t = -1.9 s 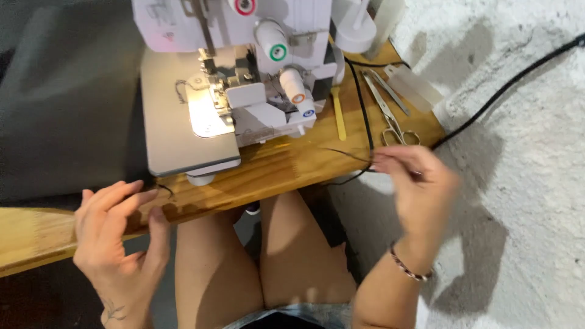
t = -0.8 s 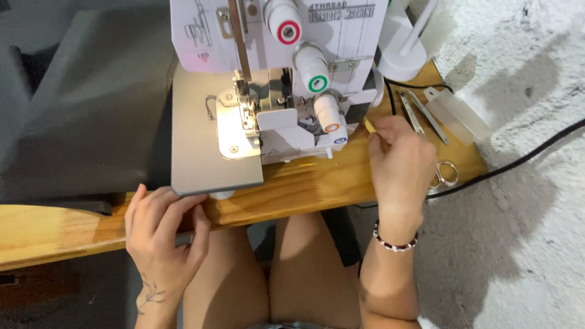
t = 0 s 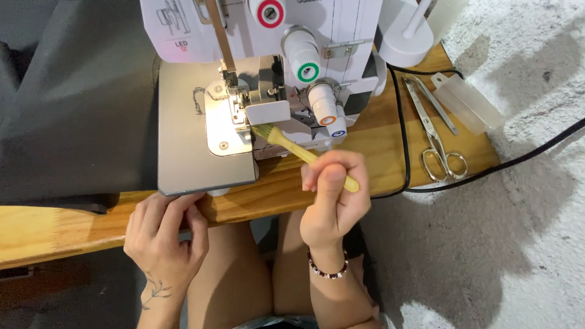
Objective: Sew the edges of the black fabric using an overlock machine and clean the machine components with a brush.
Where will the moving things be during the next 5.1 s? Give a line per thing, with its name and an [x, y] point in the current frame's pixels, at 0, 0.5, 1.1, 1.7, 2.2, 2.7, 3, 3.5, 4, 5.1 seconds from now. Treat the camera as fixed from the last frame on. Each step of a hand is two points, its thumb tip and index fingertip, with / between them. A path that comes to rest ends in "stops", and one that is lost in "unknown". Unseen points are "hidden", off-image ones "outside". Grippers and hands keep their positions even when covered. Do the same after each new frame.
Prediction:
yellow cleaning brush: [300, 153] [317, 159] [319, 163] [305, 155] [348, 183] [364, 192] [306, 176] [318, 172] [336, 183] [392, 125]
right hand: [337, 169]/[316, 170] [350, 174]/[327, 174] [342, 164]/[324, 172] [325, 159]/[313, 163] [371, 188]/[352, 189] [398, 207]/[370, 211] [336, 175]/[317, 196] [351, 168]/[327, 181] [363, 204]/[341, 206] [394, 146]/[389, 124]

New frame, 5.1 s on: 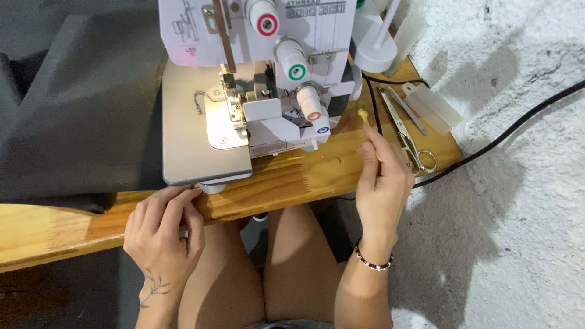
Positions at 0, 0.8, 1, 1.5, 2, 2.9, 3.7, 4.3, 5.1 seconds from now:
yellow cleaning brush: [367, 126] [410, 229] [436, 240] [483, 253] [485, 256] [477, 251] [449, 243] stops
left hand: [185, 200]/[199, 190] [370, 223]/[369, 212] [392, 228]/[394, 216] [431, 234]/[444, 218] [451, 249]/[455, 237] [454, 242]/[448, 225] [455, 239]/[461, 221] [442, 245]/[435, 225] [427, 246]/[437, 232]
right hand: [370, 144]/[365, 126] [450, 233]/[421, 229] [477, 244]/[448, 243] [539, 266]/[503, 260] [540, 275]/[506, 262] [527, 273]/[499, 261] [428, 246]/[427, 235] [446, 251]/[418, 256] [452, 250]/[428, 247]

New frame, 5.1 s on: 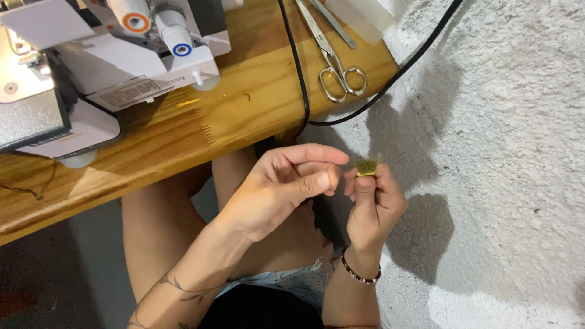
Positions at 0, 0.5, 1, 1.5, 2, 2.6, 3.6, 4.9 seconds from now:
yellow cleaning brush: [367, 171] [360, 172] [362, 176] [363, 174] [374, 171] [387, 169] [286, 45] [353, 105]
left hand: [329, 179]/[344, 161] [352, 171]/[357, 160] [349, 176]/[356, 166] [348, 176]/[356, 168] [353, 209]/[374, 140] [337, 197]/[357, 137] [221, 180]/[222, 159] [331, 161]/[315, 99]
right hand: [365, 178]/[348, 179] [359, 179]/[345, 177] [370, 179]/[346, 196] [371, 176]/[344, 192] [364, 159]/[352, 162] [387, 175]/[374, 166] [266, 35]/[265, 34] [347, 109]/[356, 104]

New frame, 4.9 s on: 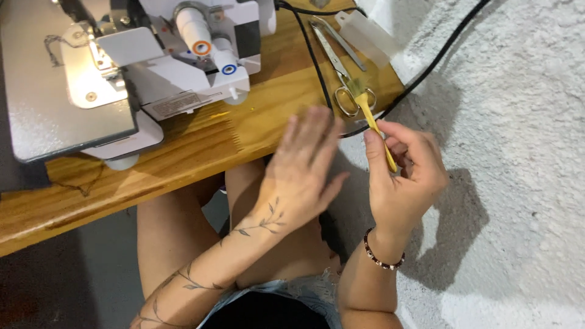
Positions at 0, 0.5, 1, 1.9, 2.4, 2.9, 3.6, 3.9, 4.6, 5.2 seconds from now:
yellow cleaning brush: [373, 124] [347, 114] [295, 83] [309, 104] stops
large black fabric piece: [11, 169] [11, 169] [11, 169] [11, 169] [11, 169] [11, 169] [11, 169] outside outside outside
left hand: [352, 174]/[341, 119] [332, 166]/[341, 148] [225, 191]/[236, 182] [128, 204]/[135, 199] [207, 195]/[215, 183] [243, 202]/[252, 201] outside outside outside outside
right hand: [372, 128]/[380, 124] [347, 118]/[354, 113] [268, 108]/[264, 102] [204, 184]/[208, 134] [272, 151]/[263, 146] [362, 169]/[367, 167] [147, 200]/[119, 201] outside outside outside

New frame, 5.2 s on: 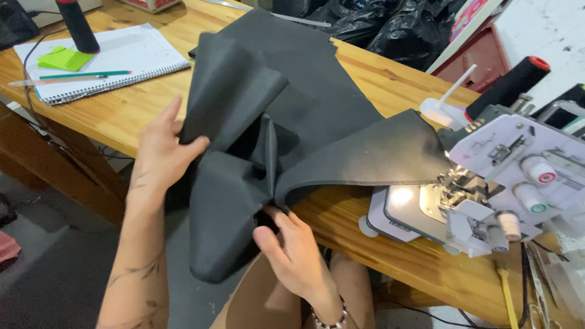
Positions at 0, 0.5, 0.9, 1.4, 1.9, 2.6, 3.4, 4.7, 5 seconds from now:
large black fabric piece: [270, 155] [295, 102] [289, 152] [270, 138] [249, 171] [256, 174] [283, 154] [312, 158] [314, 158]
left hand: [205, 136]/[181, 92] [182, 125]/[213, 127] [130, 113]/[136, 130] [125, 127]/[162, 111] [246, 195]/[247, 143] [229, 197]/[238, 173] [359, 205]/[374, 162] [407, 215]/[407, 214] [411, 221]/[416, 219]
right hand: [260, 226]/[266, 233] [209, 185]/[224, 170] [311, 208]/[305, 179] [322, 166]/[327, 176] [295, 255]/[263, 234] [337, 254]/[343, 225] [354, 222]/[368, 182] [427, 208]/[425, 204] [435, 213]/[442, 214]

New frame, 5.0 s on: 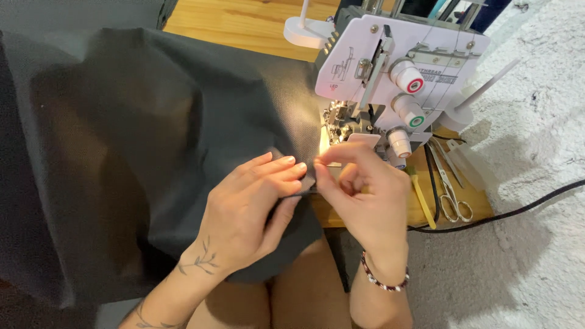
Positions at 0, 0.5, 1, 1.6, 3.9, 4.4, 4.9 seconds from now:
large black fabric piece: [151, 160] [214, 160] [243, 155] [175, 164] [192, 137] [193, 136] [198, 142]
left hand: [292, 193]/[297, 189] [337, 210]/[329, 153] [322, 174]/[330, 156] [321, 166]/[320, 147] [339, 170]/[315, 136] [339, 173]/[318, 138] [339, 208]/[330, 135]
right hand: [321, 167]/[325, 168] [525, 126]/[536, 124] [503, 79]/[494, 76] [367, 119]/[353, 125] unknown

